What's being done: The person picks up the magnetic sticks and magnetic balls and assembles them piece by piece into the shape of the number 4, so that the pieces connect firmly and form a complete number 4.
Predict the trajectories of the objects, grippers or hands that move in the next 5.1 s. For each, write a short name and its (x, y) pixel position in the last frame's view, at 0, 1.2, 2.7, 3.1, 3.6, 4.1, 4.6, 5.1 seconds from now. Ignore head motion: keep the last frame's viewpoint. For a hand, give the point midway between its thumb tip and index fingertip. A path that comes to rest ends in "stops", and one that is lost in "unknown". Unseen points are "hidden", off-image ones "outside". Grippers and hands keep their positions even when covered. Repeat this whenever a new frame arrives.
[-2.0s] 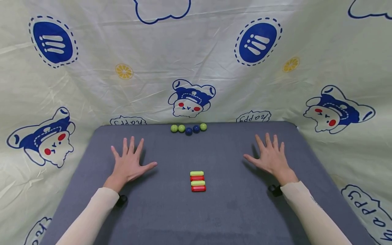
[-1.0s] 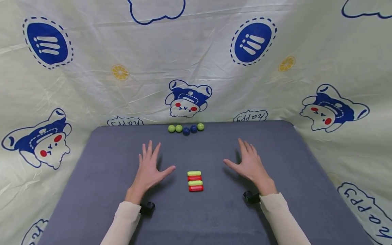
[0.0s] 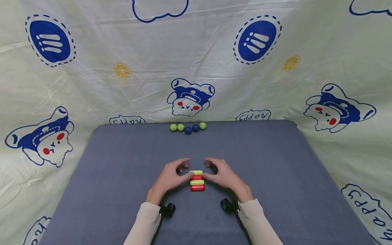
light green magnetic stick: (197, 172) (195, 172) (193, 149) stops
left hand: (199, 165) (199, 171) (197, 148) (197, 149) (196, 148) (197, 148) (197, 148) (192, 144)
right hand: (209, 166) (206, 170) (203, 148) stops

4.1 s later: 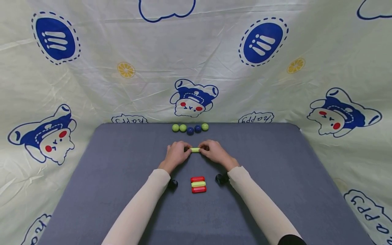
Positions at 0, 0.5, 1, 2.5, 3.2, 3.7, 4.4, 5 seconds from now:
green magnetic ball: (176, 127) (176, 127) (176, 127) (176, 129) (177, 140) (179, 148) (181, 151) (182, 152)
left hand: (199, 149) (199, 149) (194, 145) (183, 129) (184, 139) (186, 147) (189, 150) (190, 151)

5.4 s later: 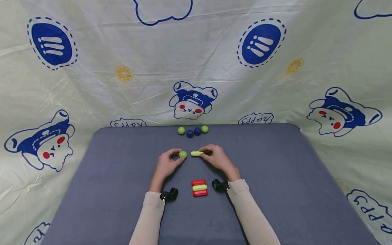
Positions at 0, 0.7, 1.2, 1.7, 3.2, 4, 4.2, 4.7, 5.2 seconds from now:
green magnetic ball: (205, 129) (205, 129) (205, 129) (205, 129) (205, 129) (204, 128) (204, 128) (207, 132) (209, 142)
right hand: (206, 152) (203, 153) (204, 154) (204, 154) (214, 129) (211, 128) (212, 127) (214, 131) (216, 141)

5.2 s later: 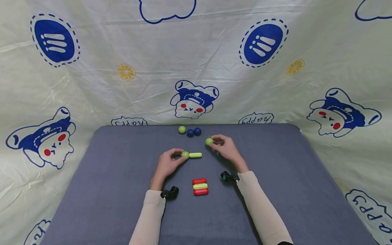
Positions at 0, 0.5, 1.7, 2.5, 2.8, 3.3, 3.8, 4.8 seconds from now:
green magnetic ball: (209, 142) (208, 148) (206, 154) stops
right hand: (216, 141) (216, 148) (213, 154) (213, 155) (213, 154) (213, 155) stops

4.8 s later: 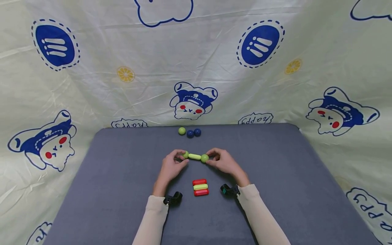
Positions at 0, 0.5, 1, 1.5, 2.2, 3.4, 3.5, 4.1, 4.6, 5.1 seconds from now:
green magnetic ball: (186, 154) (186, 151) (186, 149) (188, 147) stops
green magnetic ball: (205, 158) (203, 163) (194, 165) (191, 164) stops
red magnetic stick: (200, 182) (200, 182) (200, 182) (200, 182) (200, 182) (201, 171) (202, 169) (200, 164) stops
left hand: (194, 156) (198, 157) (201, 160) (200, 161) stops
right hand: (213, 158) (212, 161) (206, 165) (206, 169) (207, 178) (211, 169) (211, 167) (210, 162) (209, 158) (210, 143)

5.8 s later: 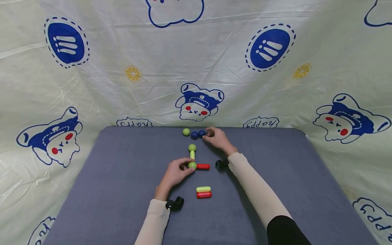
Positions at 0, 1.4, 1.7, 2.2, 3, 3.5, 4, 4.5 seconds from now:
dark blue magnetic ball: (202, 134) (203, 136) (203, 138) (209, 146) (215, 160) (217, 163) (216, 165) (214, 167)
right hand: (211, 133) (210, 135) (211, 138) (216, 146) (223, 160) (225, 163) (224, 165) (223, 166)

